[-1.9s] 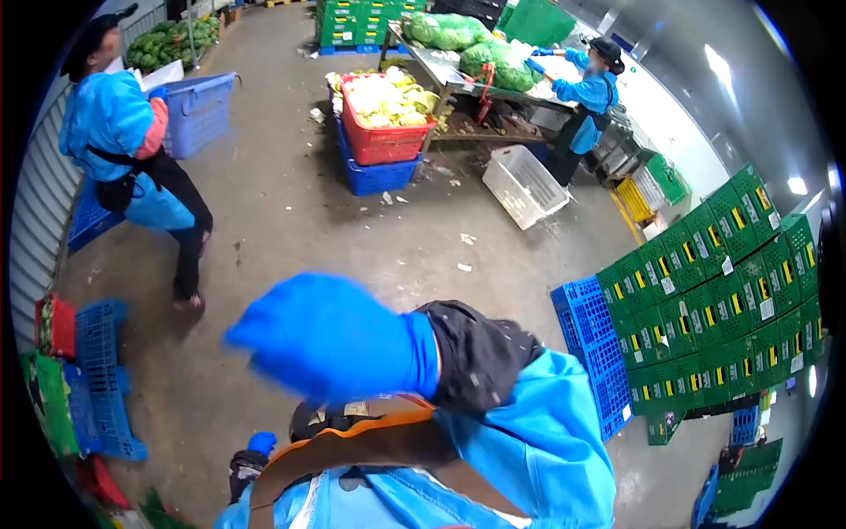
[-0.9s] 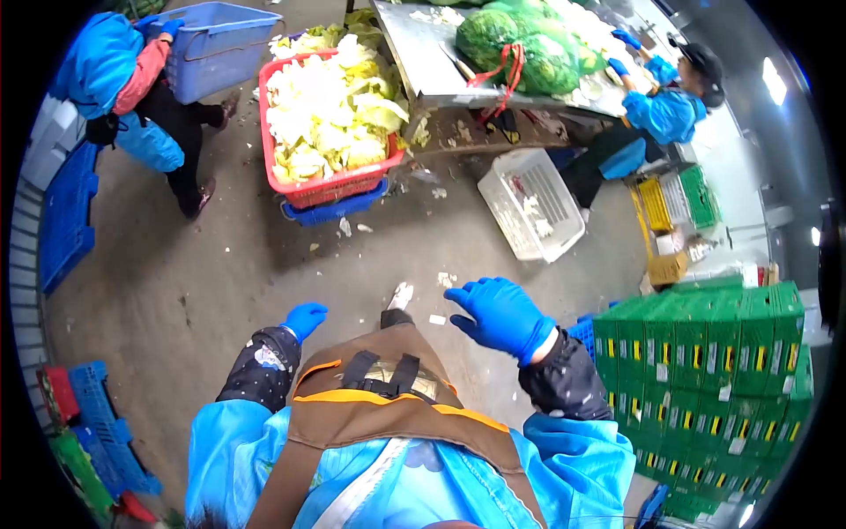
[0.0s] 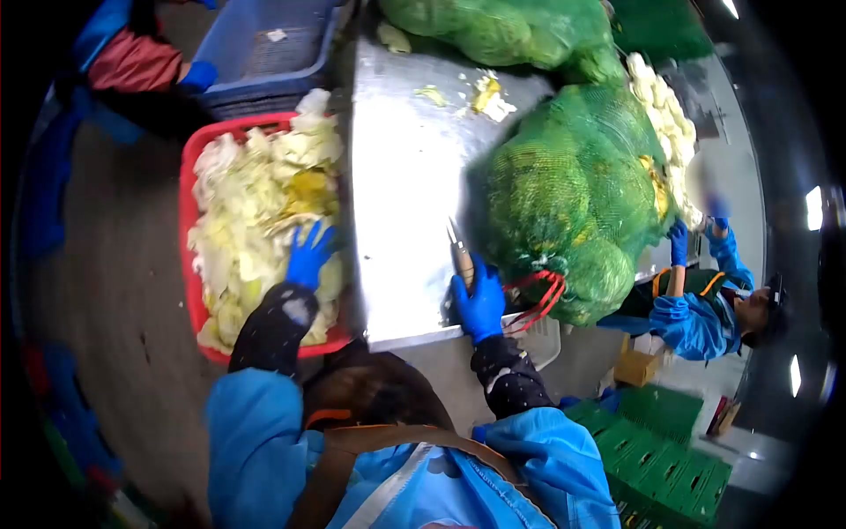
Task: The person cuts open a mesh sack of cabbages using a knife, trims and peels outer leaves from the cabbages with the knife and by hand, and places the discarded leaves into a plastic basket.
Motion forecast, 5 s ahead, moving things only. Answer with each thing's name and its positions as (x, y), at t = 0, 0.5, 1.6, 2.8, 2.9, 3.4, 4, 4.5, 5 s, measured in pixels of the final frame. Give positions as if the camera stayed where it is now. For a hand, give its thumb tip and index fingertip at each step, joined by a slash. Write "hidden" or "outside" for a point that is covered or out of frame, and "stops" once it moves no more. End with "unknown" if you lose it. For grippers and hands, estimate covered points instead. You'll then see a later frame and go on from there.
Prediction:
curved knife with wooden handle: (460, 254) (502, 245) (717, 368) (700, 304) (704, 314) (703, 340) (676, 260) (748, 283) (723, 319)
green mesh sack of cabbages: (575, 198) (575, 198) (594, 207) (604, 211) (598, 214) (603, 200) (616, 176) (627, 178) (629, 186)
left hand: (320, 262)/(326, 246) (312, 279)/(313, 259) (624, 187)/(639, 196) (584, 178)/(600, 191) (567, 172)/(579, 182) (557, 184)/(579, 172) (590, 132)/(588, 110) (656, 242)/(634, 203) (600, 304)/(599, 299)
right hand: (456, 281)/(474, 257) (459, 282)/(471, 261) (648, 362)/(634, 345) (611, 310)/(611, 311) (605, 334)/(606, 330) (616, 369)/(615, 362) (601, 270)/(601, 275) (686, 283)/(691, 281) (663, 307)/(663, 305)

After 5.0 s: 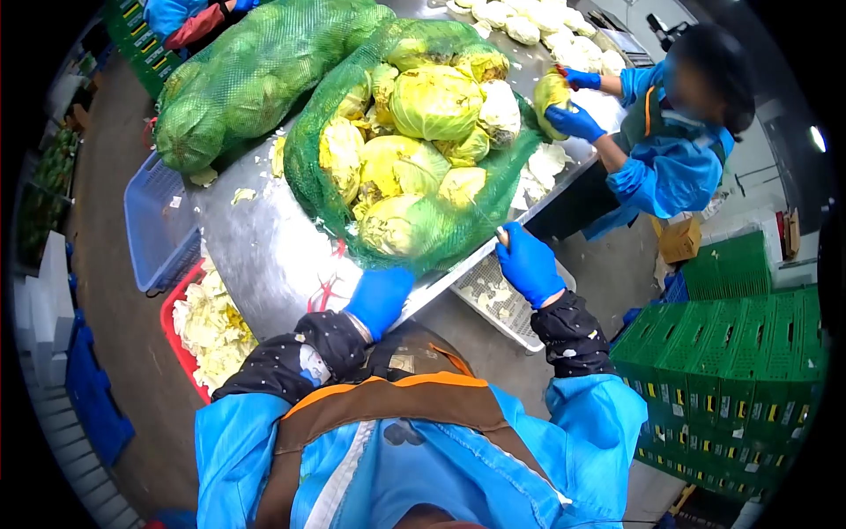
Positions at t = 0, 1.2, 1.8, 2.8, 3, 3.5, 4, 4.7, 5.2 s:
curved knife with wooden handle: (501, 235) (403, 226) (312, 291) (312, 295) (313, 299) (312, 289) (304, 300) (293, 317) (287, 314)
cabbage head: (341, 159) (327, 288) (268, 313) (285, 305) (283, 300) (288, 287) (282, 305) (298, 318) (297, 311)
left hand: (404, 290)/(402, 286) (258, 295)/(277, 278) (223, 315)/(205, 308) (238, 272)/(226, 275) (238, 268)/(225, 270) (243, 256)/(232, 258) (235, 281)/(226, 276) (246, 327)/(225, 320) (248, 330)/(234, 324)
right hand: (497, 241)/(503, 236) (382, 264)/(374, 244) (308, 308)/(307, 291) (314, 305)/(313, 290) (315, 308)/(310, 294) (317, 300)/(316, 280) (290, 270)/(294, 262) (307, 320)/(298, 291) (302, 319)/(291, 289)

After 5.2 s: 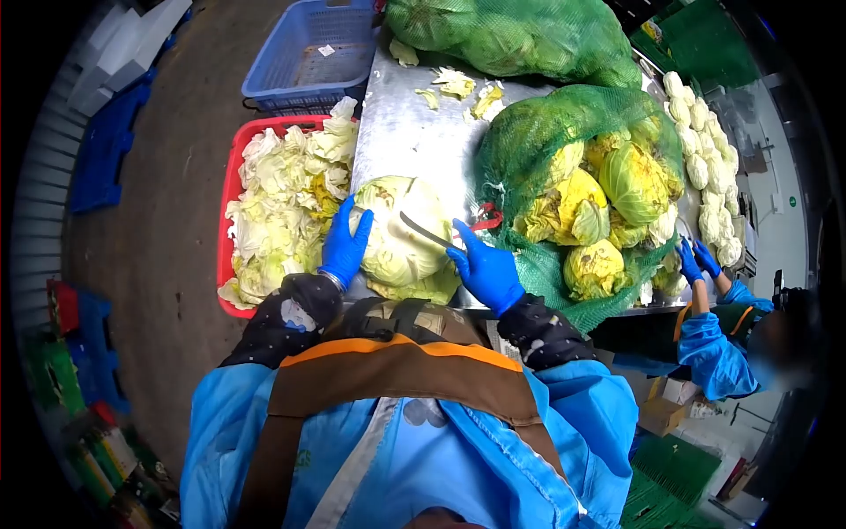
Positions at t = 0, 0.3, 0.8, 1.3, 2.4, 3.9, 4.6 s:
curved knife with wooden handle: (434, 237) (435, 234) (462, 220) (445, 258) (455, 245) hidden (478, 250)
cabbage head: (400, 233) (401, 233) (405, 237) (406, 243) (415, 235) (429, 249) (431, 246)
left hand: (368, 215)/(352, 197) (370, 217)/(353, 196) (379, 245)/(352, 223) (376, 228)/(352, 211) (390, 221)/(378, 190) (418, 255)/(415, 194) (433, 260)/(397, 192)
right hand: (446, 254)/(457, 219) (451, 248)/(458, 214) (470, 220)/(470, 209) (460, 277)/(470, 252) (466, 258)/(476, 225) (477, 277)/(488, 249) (466, 253)/(481, 234)

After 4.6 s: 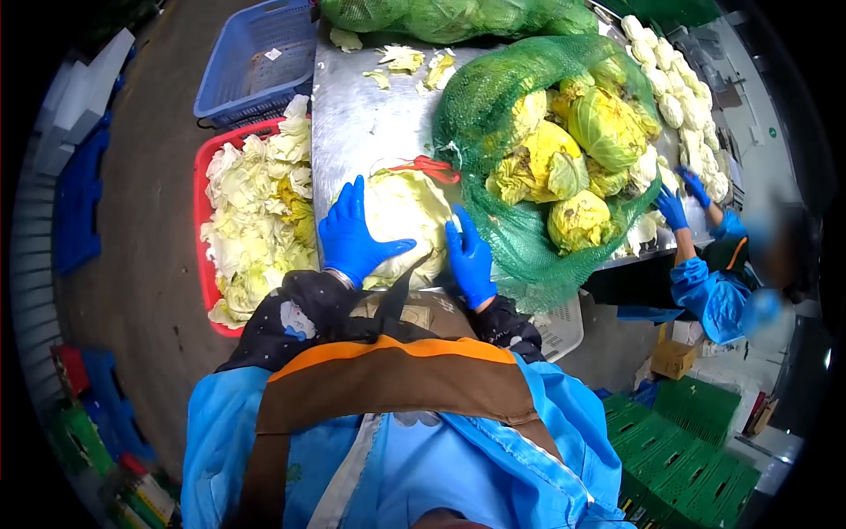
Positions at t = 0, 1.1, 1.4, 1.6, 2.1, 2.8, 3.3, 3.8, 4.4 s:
curved knife with wooden handle: (453, 222) (424, 215) (444, 181) (433, 182) (417, 158) (399, 132) (407, 122) (466, 162) hidden
cabbage head: (402, 227) (391, 223) (388, 218) (388, 217) (383, 218) (382, 217) (389, 218) (365, 226) (375, 219)
left hand: (407, 241)/(356, 178) (391, 240)/(341, 176) (389, 236)/(339, 172) (389, 238)/(340, 173) (388, 236)/(337, 172) (386, 235)/(339, 173) (405, 247)/(398, 184) (358, 219)/(347, 184) (354, 216)/(343, 202)
right hand: (441, 227)/(453, 205) (437, 224)/(438, 181) (432, 194)/(440, 173) (429, 199)/(433, 172) (430, 211)/(438, 177) (405, 155)/(415, 142) (406, 152)/(419, 140) (454, 176)/(464, 158) (452, 243)/(457, 219)

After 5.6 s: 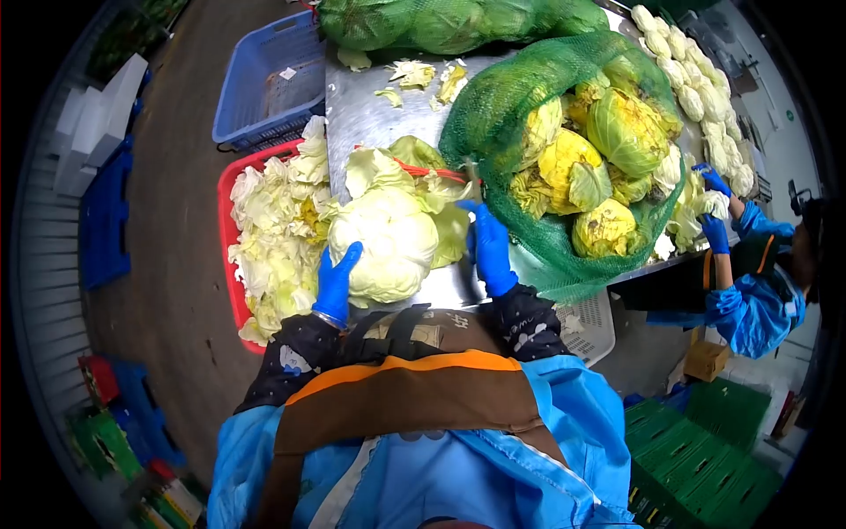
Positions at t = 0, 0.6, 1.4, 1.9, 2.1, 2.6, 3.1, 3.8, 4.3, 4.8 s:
curved knife with wooden handle: (475, 189) (367, 207) (433, 160) (430, 264) (428, 265) (395, 273) (419, 267) (448, 215) (442, 192) (412, 187)
left hand: (356, 245)/(350, 234) (353, 248)/(349, 238) (353, 261)/(343, 243) (356, 259)/(346, 243) (355, 258)/(346, 243) (353, 259)/(346, 245) (354, 259)/(346, 243) (367, 261)/(343, 233) (376, 276)/(324, 210) (381, 285)/(374, 210)
right hand: (452, 226)/(457, 201) (388, 223)/(399, 203) (444, 176)/(456, 174) (440, 253)/(445, 296) (439, 251)/(448, 296) (411, 259)/(422, 308) (426, 254)/(440, 299) (426, 236)/(440, 195) (411, 231)/(419, 206) (421, 203)/(431, 196)

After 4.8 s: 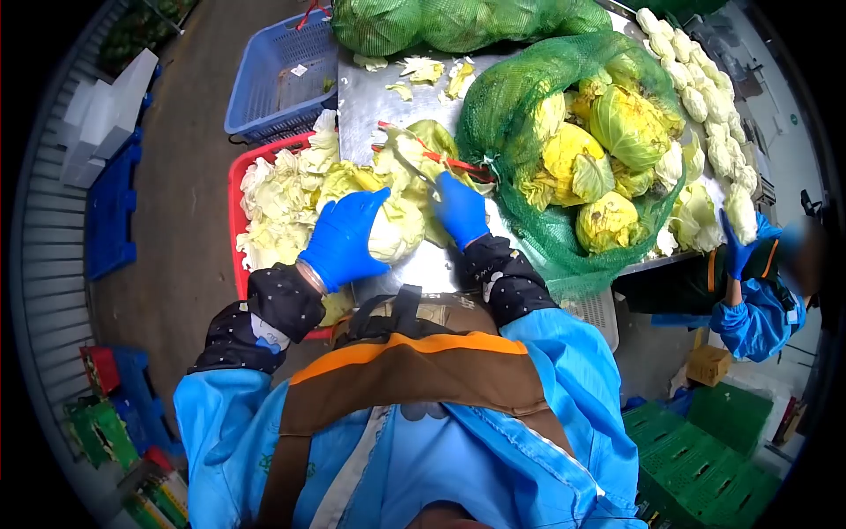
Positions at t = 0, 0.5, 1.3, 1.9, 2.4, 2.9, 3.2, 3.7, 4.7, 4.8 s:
curved knife with wooden handle: (420, 175) (415, 192) (406, 225) hidden hidden (391, 187) (413, 170) (441, 147) (448, 165) (427, 177)
cabbage head: (383, 227) (390, 233) (382, 233) (385, 231) (383, 231) (370, 245) (388, 237) (414, 242) (431, 241) (412, 232)
left hand: (389, 262)/(384, 190) (367, 223)/(355, 209) (359, 223)/(354, 206) (357, 224)/(350, 205) (357, 223)/(352, 206) (348, 227)/(347, 213) (367, 239)/(349, 209) (393, 236)/(374, 197) (436, 277)/(437, 205) (419, 264)/(411, 192)
right hand: (430, 189)/(439, 184) (454, 244)/(464, 217) (428, 233)/(431, 198) (444, 209)/(440, 197) (425, 224)/(434, 194) (409, 218)/(421, 169) (430, 192)/(432, 179) (444, 180)/(455, 160) (433, 200)/(424, 200) (425, 199)/(420, 204)

